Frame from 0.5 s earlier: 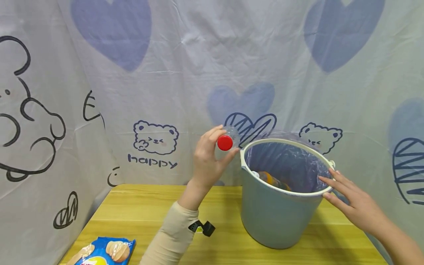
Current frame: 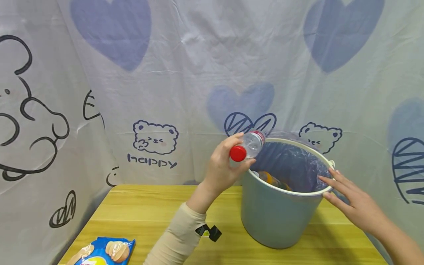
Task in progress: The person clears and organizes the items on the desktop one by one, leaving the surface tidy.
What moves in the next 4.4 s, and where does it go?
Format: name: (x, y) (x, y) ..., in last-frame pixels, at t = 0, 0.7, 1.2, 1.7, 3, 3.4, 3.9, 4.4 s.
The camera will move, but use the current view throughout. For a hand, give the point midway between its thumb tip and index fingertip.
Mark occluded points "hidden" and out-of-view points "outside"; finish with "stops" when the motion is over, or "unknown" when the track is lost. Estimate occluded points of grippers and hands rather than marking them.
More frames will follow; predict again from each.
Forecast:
clear plastic bottle with red cap: (250, 145) (268, 167) (279, 170) (289, 183) hidden hidden hidden hidden
left hand: (244, 150) (263, 169) (268, 175) (274, 183) (228, 190) (203, 194) (162, 212) (125, 230)

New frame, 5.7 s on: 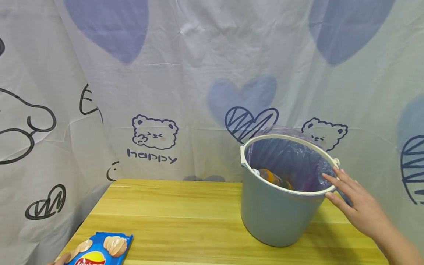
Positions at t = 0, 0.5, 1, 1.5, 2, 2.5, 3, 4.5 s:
blue Lay's chip bag: hidden hidden hidden (113, 245) (118, 240) (123, 233) (132, 210) (186, 157)

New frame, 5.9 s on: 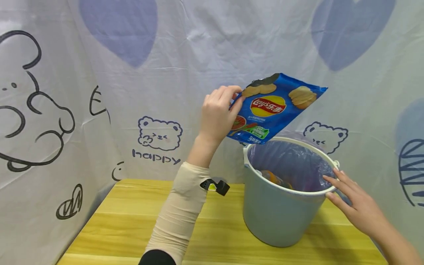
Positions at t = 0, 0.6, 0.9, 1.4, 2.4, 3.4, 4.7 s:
blue Lay's chip bag: hidden (279, 118) (283, 128) (282, 147) (281, 155) (292, 169) (295, 171)

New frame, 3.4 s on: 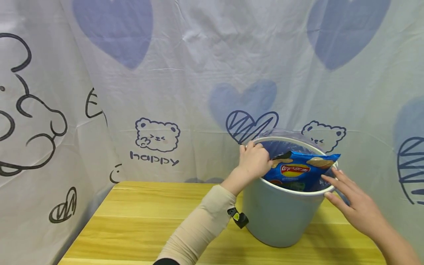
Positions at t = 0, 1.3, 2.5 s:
left hand: (265, 162) (258, 161) (203, 187)
right hand: (316, 181) (317, 180) (325, 193)

